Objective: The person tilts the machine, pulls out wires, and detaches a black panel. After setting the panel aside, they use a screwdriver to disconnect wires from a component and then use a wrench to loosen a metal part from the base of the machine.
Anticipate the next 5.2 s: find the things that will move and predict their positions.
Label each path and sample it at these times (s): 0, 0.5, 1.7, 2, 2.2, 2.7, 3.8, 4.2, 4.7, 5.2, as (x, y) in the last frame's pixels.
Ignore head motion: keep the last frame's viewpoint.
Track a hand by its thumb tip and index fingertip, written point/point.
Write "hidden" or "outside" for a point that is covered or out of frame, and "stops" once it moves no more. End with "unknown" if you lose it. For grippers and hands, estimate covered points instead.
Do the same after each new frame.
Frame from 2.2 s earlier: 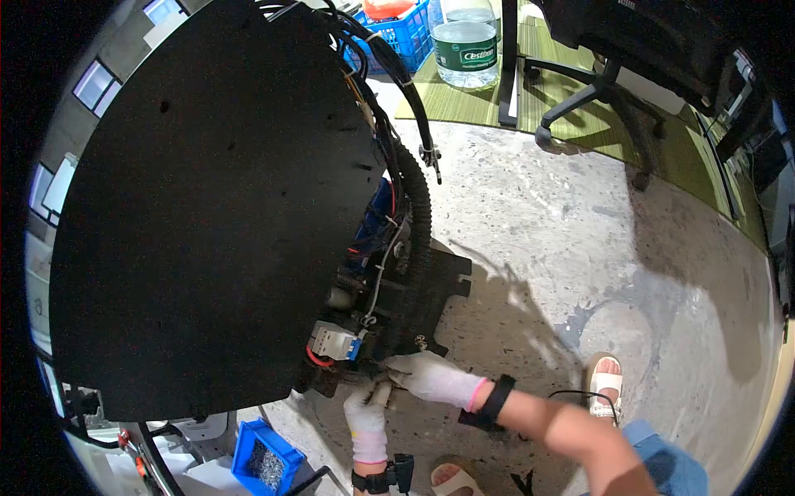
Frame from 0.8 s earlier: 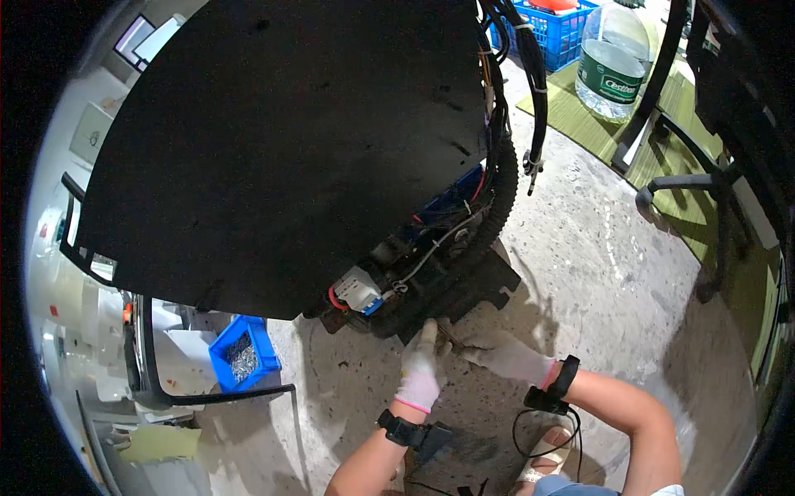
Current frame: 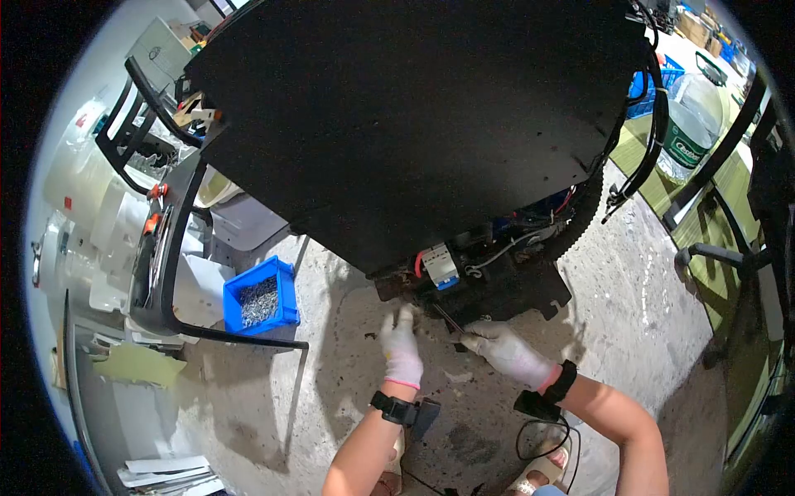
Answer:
long metal hex key: (448, 319) (419, 297) (523, 339) (527, 341) (525, 340) (532, 341) (526, 340) (525, 343) (517, 352) (509, 357)
left hand: (404, 304)/(411, 306) (392, 300)/(389, 290) (489, 340)/(479, 319) (485, 334)/(476, 326) (475, 322)/(469, 321) (476, 313)/(476, 313) (473, 325)/(474, 316) (490, 334)/(488, 323) (511, 349)/(506, 350) (506, 347)/(499, 347)
right hand: (463, 339)/(460, 340) (436, 324)/(435, 316) (534, 363)/(525, 351) (542, 368)/(529, 357) (540, 367)/(527, 355) (540, 360)/(536, 350) (540, 366)/(528, 355) (534, 362)/(528, 351) (525, 374)/(520, 360) (521, 374)/(516, 366)

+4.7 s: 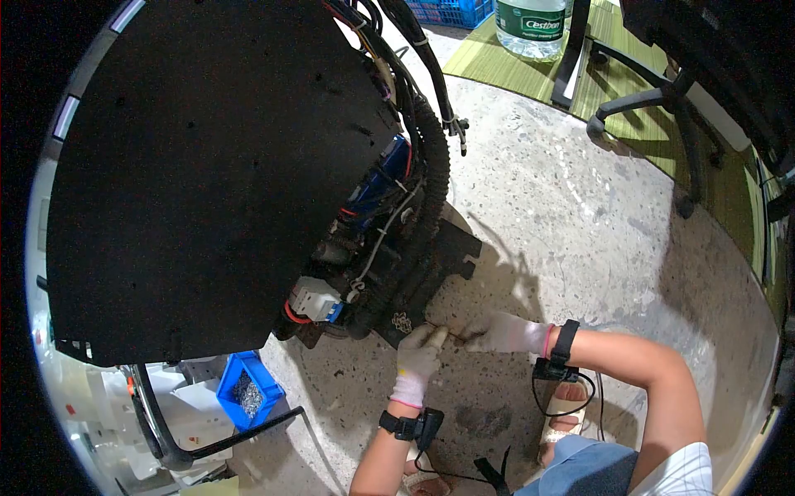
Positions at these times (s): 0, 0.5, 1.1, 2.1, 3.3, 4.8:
right hand: (465, 350)/(459, 335) (464, 350)/(460, 342) (463, 355)/(458, 345) (464, 351)/(462, 343) (462, 361)/(460, 351) (461, 355)/(453, 338)

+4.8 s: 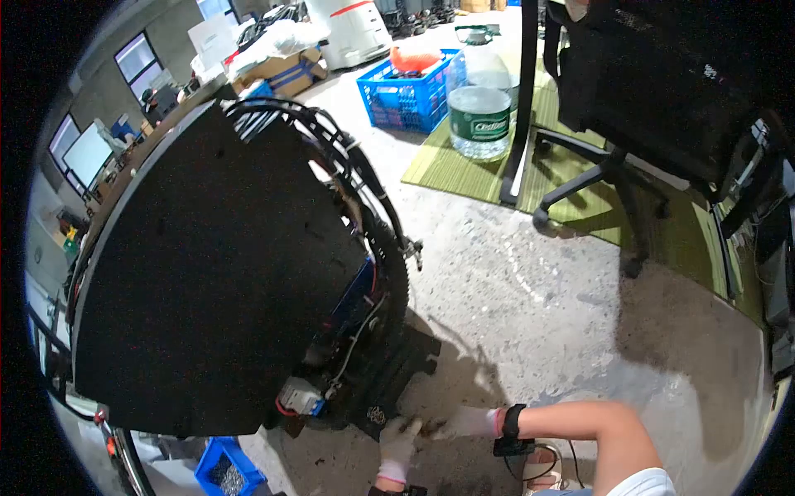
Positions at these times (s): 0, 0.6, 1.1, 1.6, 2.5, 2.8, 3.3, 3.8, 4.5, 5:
long metal hex key: (425, 427) (429, 426) (427, 428) (425, 427) (423, 427) (422, 428) (424, 427) (406, 444) (331, 471) (206, 474)
left hand: (417, 423)/(415, 422) (420, 422)/(420, 420) (419, 422)/(417, 419) (420, 423)/(414, 418) (415, 420)/(412, 421) (414, 423)/(411, 423) (416, 424)/(413, 422) (402, 435)/(397, 430) (312, 462)/(320, 462) (264, 465)/(272, 458)
right hand: (431, 437)/(423, 424) (436, 438)/(431, 427) (436, 438)/(428, 433) (434, 439)/(428, 433) (430, 437)/(428, 432) (430, 438)/(429, 435) (435, 443)/(431, 433) (417, 457)/(415, 447) (335, 478)/(341, 475) (224, 483)/(213, 477)

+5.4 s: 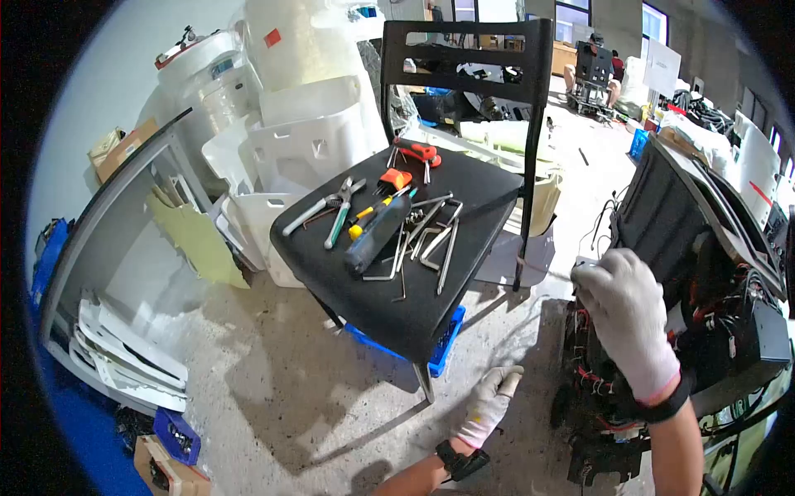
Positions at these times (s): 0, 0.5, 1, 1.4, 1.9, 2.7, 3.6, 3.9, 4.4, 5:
long metal hex key: (547, 272) (457, 219) (406, 231) hidden hidden (533, 399) (548, 426) (446, 288) hidden hidden
silver L-shaped hex key: (426, 244) (426, 244) (426, 244) (414, 225) (472, 296) (542, 385) (551, 448) (589, 432) (586, 430) (582, 429)
left hand: (516, 377)/(518, 371) (472, 367)/(477, 362) (465, 370)/(471, 366) (466, 374)/(471, 369) (444, 376)/(448, 376) (506, 407)/(507, 388) (551, 432)/(551, 424) (457, 330)/(452, 313) (427, 274)/(414, 253) (574, 427)/(574, 421)
right hand: (588, 291)/(585, 282) (473, 238)/(478, 234) (416, 247)/(417, 236) (409, 267)/(409, 267) (391, 264)/(397, 261) (542, 402)/(542, 397) (579, 452)/(574, 452) (601, 447)/(599, 444) stops

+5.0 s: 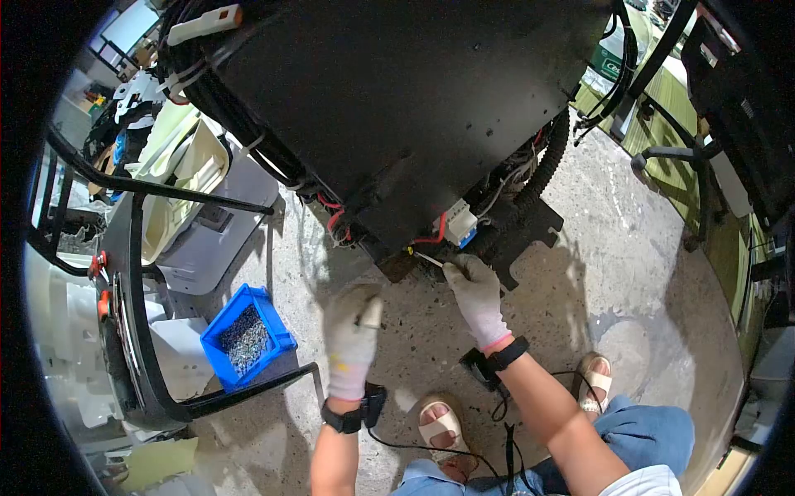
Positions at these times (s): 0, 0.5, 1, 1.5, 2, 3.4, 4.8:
silver L-shaped hex key: (427, 259) (436, 261) (434, 260) (427, 259) (416, 258) (419, 252) (409, 252)
left hand: (373, 301)/(369, 293) (391, 287)/(381, 274) (406, 293)/(400, 287) (444, 265)/(451, 276) (455, 250)/(457, 229) (434, 247)/(442, 243) (403, 260)/(393, 265)
right hand: (447, 266)/(450, 264) (445, 273)/(488, 208) (454, 272)/(473, 210) (450, 271)/(474, 209) (446, 275)/(466, 208) (459, 248)/(457, 246) (518, 310)/(514, 303)

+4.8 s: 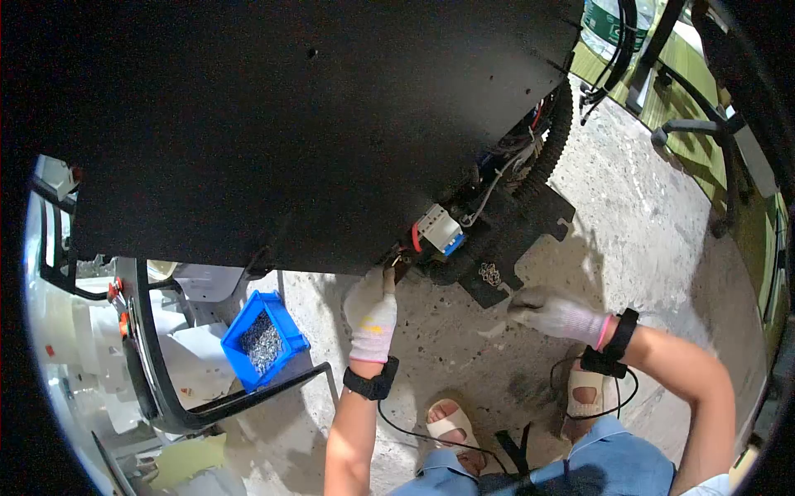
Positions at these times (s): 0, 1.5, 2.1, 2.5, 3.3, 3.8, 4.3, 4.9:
left hand: (388, 270)/(381, 273) (386, 272)/(376, 267) (383, 262)/(374, 250) (378, 283)/(375, 277) (373, 288)/(370, 278) (371, 290)/(371, 278) (372, 291)/(370, 275) (369, 284)/(365, 275)
right hand: (515, 319)/(514, 309) (505, 302)/(502, 302) (487, 277)/(483, 276) (482, 282)/(479, 279) (435, 280)/(425, 254) (428, 281)/(411, 255) (416, 277)/(394, 259) (399, 265)/(405, 264)

